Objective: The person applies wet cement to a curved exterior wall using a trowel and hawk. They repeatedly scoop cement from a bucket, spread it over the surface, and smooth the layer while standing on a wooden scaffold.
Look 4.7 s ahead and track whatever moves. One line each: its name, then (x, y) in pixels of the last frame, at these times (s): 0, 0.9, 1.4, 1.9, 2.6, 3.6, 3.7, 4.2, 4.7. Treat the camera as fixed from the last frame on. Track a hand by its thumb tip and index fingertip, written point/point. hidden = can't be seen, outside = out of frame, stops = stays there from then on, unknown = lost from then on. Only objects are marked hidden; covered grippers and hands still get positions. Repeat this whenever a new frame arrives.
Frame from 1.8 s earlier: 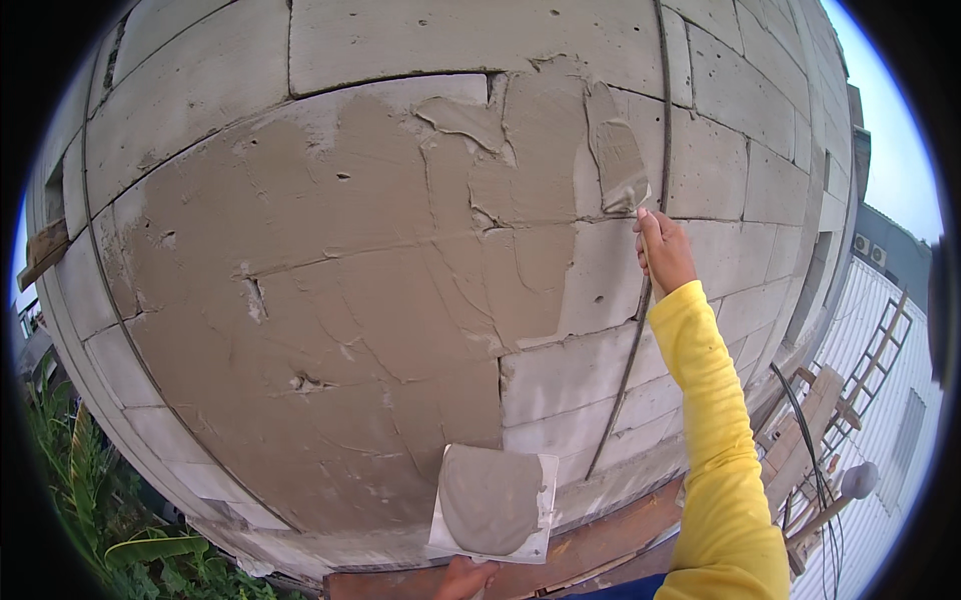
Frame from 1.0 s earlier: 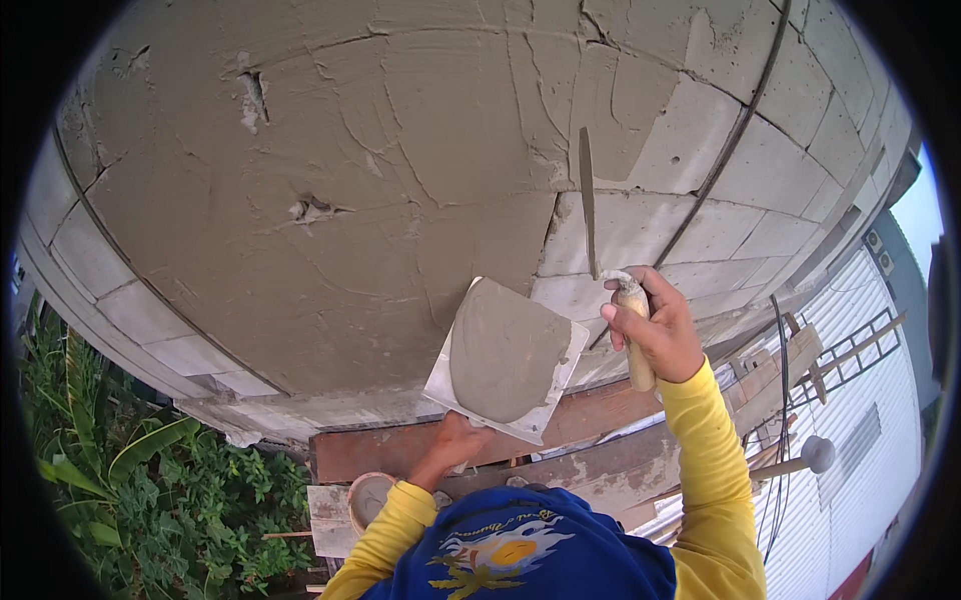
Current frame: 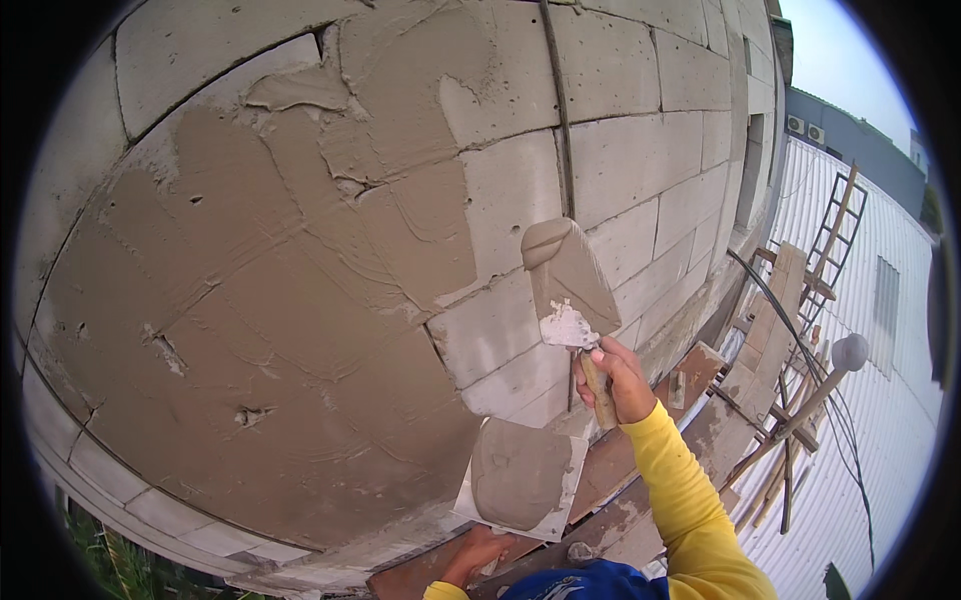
steel trowel with wooden handle: (572, 300) (558, 54) (489, 110) (441, 162) (560, 210) (574, 509) (570, 500) (572, 262) (426, 284)
square plastering hawk: (521, 478) (506, 493) (503, 486) (506, 485) (509, 482) (554, 460) (560, 461) (522, 478) (486, 490)
left hand: (511, 541)/(508, 544) (507, 547)/(504, 553) (501, 546)/(498, 552) (503, 547)/(498, 555) (504, 544)/(501, 549) (542, 517)/(530, 495) (540, 518)/(531, 497) (520, 535)/(518, 540) (480, 548)/(480, 551)
right hand: (594, 351)/(575, 351) (573, 85)/(586, 88) (510, 160)/(514, 157) (469, 223)/(490, 203) (556, 258)/(574, 241) (603, 533)/(596, 524) (593, 525)/(590, 520) (586, 319)/(590, 292) (484, 331)/(493, 304)

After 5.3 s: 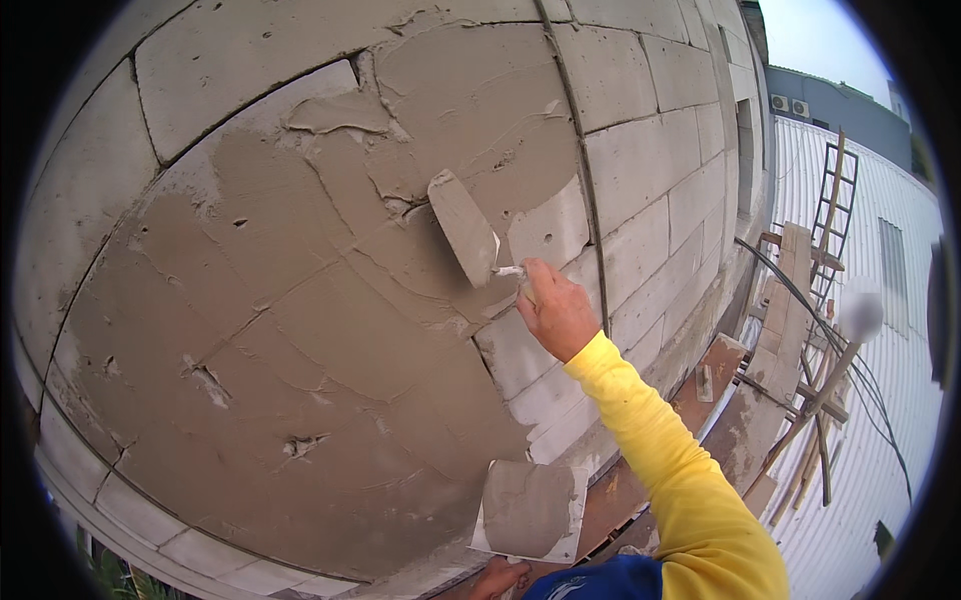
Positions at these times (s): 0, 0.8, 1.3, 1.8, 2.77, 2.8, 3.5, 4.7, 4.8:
steel trowel with wooden handle: (470, 243) (507, 314) (530, 360) (589, 469) (597, 269) (591, 270) (565, 295) (578, 356) (583, 311)
square plastering hawk: (530, 510) (527, 512) (534, 502) (555, 483) (519, 540) (516, 541) (499, 551) (526, 533) (525, 534)
left hand: (525, 568)/(525, 570) (525, 570)/(524, 573) (531, 562)/(531, 561) (548, 545)/(537, 525) (509, 591)/(503, 589) (505, 593)/(500, 593) outside (523, 586)/(515, 594) (522, 586)/(516, 595)
right hand: (520, 298)/(527, 269) (533, 360)/(547, 343) (560, 406)/(569, 384) (620, 503)/(625, 480) (596, 327)/(608, 310) (594, 317)/(607, 299) (571, 337)/(585, 320) (587, 391)/(596, 375) (593, 349)/(603, 338)

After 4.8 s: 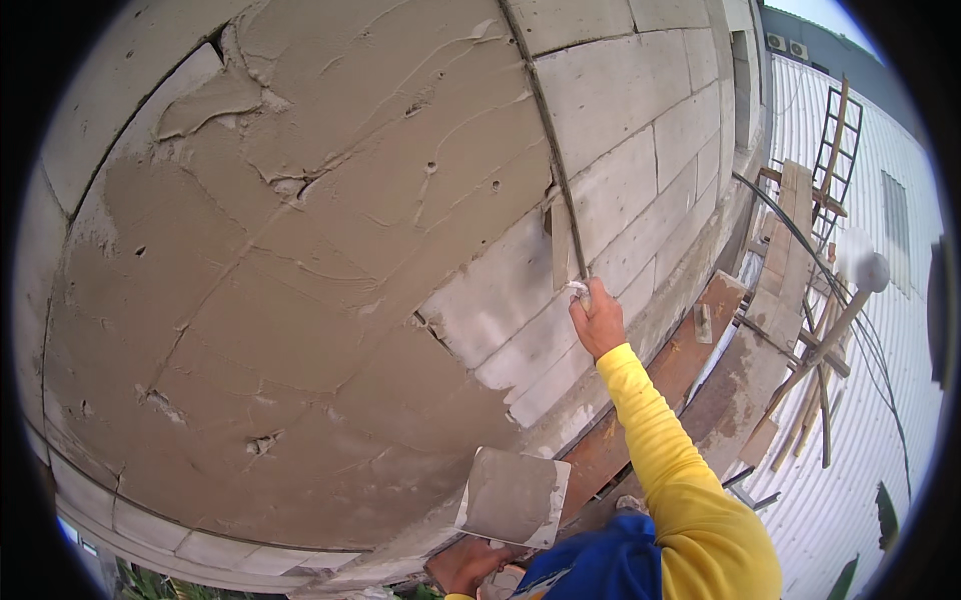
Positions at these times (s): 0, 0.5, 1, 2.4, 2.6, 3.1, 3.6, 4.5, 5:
steel trowel with wooden handle: (560, 258) (488, 389) (612, 492) (575, 449) (576, 464) (549, 459) (528, 273) (423, 382) (379, 419)
square plastering hawk: (512, 498) (500, 495) (518, 469) (557, 443) (557, 440) (524, 470) (468, 531) (438, 576) (437, 574)
left hand: (510, 552)/(505, 561) (500, 545)/(497, 551) (507, 530)/(498, 505) (543, 499)/(536, 475) (538, 497)/(532, 472) (508, 498)/(505, 473) (462, 576)/(450, 566) outside (454, 587)/(454, 587)
right hand: (574, 301)/(584, 288) (517, 436)/(524, 419) (621, 529)/(638, 513) (603, 474)/(623, 452) (604, 488)/(622, 463) (571, 493)/(574, 485) (540, 334)/(556, 305) (464, 428)/(470, 408) (435, 450)/(436, 431)

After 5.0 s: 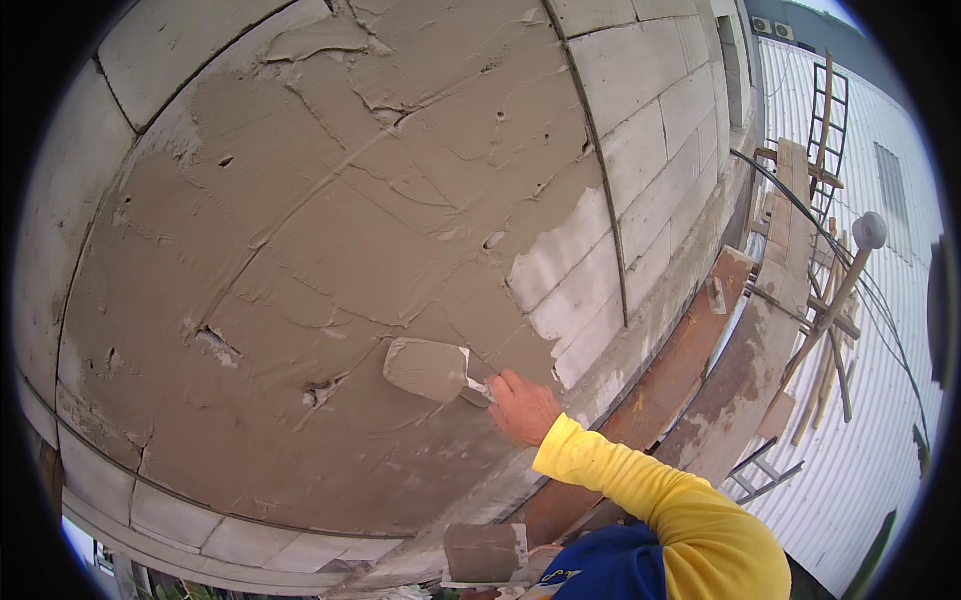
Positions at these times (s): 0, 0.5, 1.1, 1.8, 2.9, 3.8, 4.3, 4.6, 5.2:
steel trowel with wooden handle: (435, 372) (602, 281) (593, 267) (569, 507) (546, 573) (544, 491) (554, 493) (593, 421) (594, 448)
square plastering hawk: (485, 553) (498, 550) (509, 567) outside outside (558, 572) (561, 553) (552, 525) (542, 490)
left hand: (505, 565)/(502, 567) (510, 558)/(512, 561) (549, 589)/(552, 593) outside outside outside/(560, 593) (570, 593)/(549, 580) (574, 566)/(555, 556) (558, 534)/(546, 520)
right hand: (493, 399)/(494, 378) (610, 324)/(621, 308) (595, 315)/(605, 295) (595, 500)/(587, 489) (551, 555)/(546, 553) (541, 469)/(525, 480) (573, 458)/(559, 453) (628, 418)/(618, 410) (617, 473)/(612, 469)

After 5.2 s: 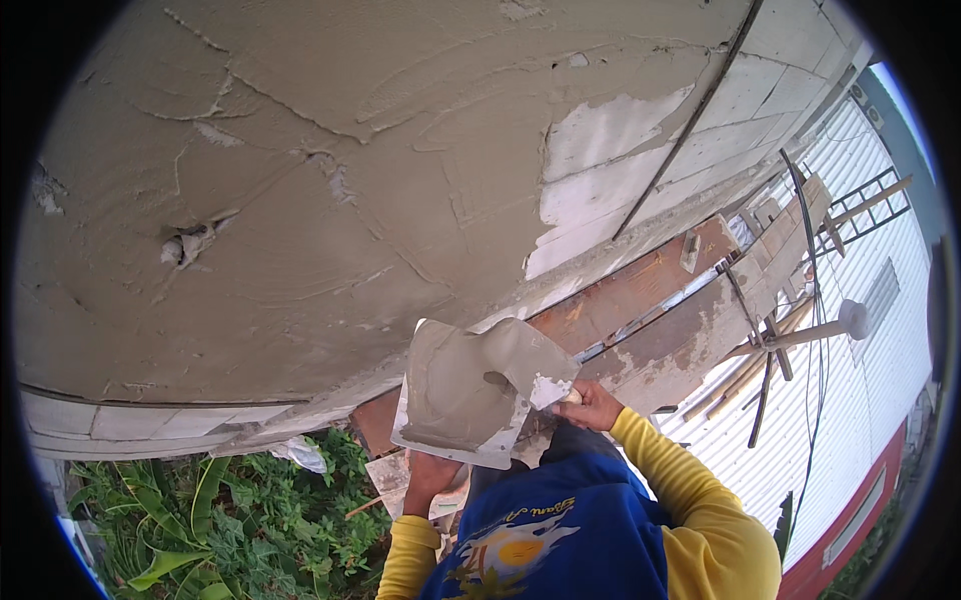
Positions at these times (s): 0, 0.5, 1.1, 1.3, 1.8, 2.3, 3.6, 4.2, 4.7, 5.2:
steel trowel with wooden handle: (538, 369) (523, 294) (533, 278) (503, 261) (513, 286) (542, 280) (522, 406) (583, 285) (566, 268) (555, 254)
square plastering hawk: (463, 393) (354, 447) (343, 449) (341, 449) (336, 452) (349, 443) (462, 379) (406, 410) hidden hidden
left hand: (468, 452)/(459, 430) (377, 494)/(375, 486) (366, 495)/(363, 488) (366, 499)/(363, 492) (364, 502)/(362, 494) (373, 495)/(371, 488) (450, 443)/(439, 414) (422, 471)/(418, 465) unknown
right hand: (554, 409)/(548, 399) (489, 325)/(510, 319) (504, 306)/(516, 304) (477, 300)/(495, 293) (477, 311)/(491, 309) (510, 297)/(520, 298) (539, 452)/(540, 429) (564, 319)/(577, 318) (539, 294)/(551, 295) (526, 287)/(545, 283)

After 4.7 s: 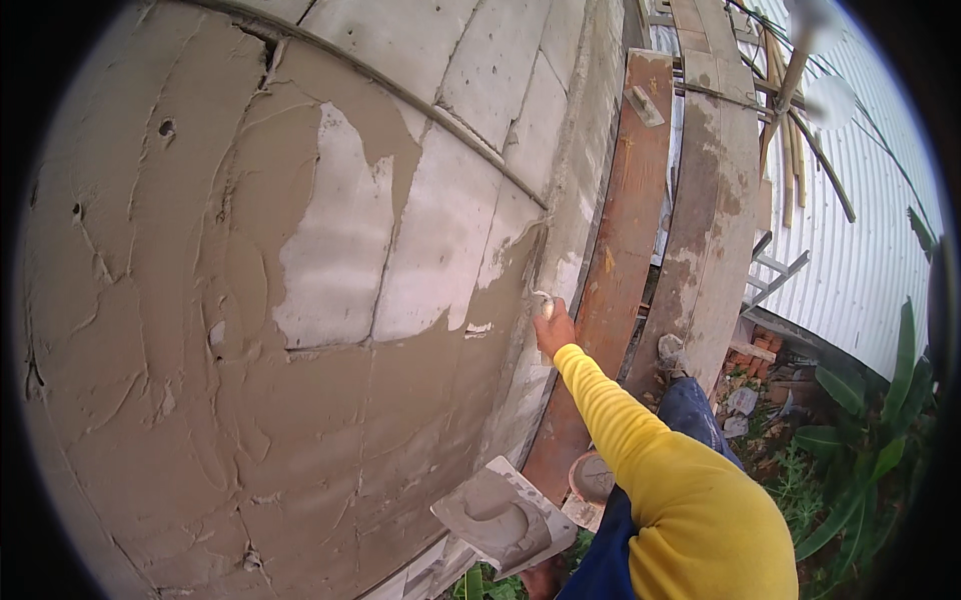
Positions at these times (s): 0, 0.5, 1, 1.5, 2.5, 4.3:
steel trowel with wooden handle: (535, 273) (501, 292) (535, 276) (552, 254) (541, 254) (550, 247)
right hand: (535, 318)/(547, 305) (505, 343)/(519, 320) (536, 322)/(548, 303) (552, 298)/(565, 279) (541, 304)/(551, 290) (565, 289)/(574, 269)

